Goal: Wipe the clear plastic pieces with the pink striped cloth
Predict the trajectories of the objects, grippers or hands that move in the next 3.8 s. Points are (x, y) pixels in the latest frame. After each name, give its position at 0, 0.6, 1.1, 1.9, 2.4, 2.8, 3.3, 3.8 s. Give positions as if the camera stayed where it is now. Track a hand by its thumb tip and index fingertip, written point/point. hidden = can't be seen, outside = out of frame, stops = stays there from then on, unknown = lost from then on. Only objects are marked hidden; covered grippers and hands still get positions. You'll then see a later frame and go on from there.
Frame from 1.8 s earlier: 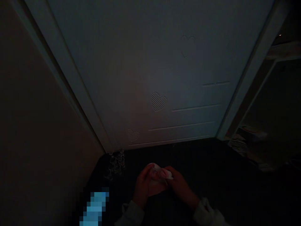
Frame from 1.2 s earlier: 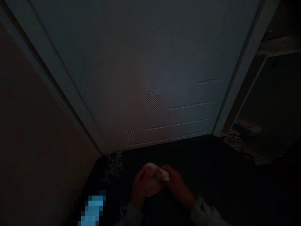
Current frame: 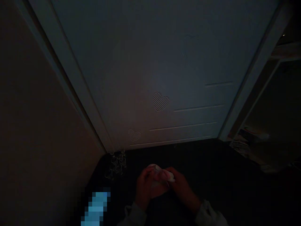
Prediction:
right hand: (163, 175)/(162, 177) (164, 177)/(161, 177) (164, 177)/(162, 175) (164, 175)/(163, 177) (164, 175)/(164, 179) (164, 176)/(163, 177) (163, 174)/(162, 177) (162, 173)/(161, 169)

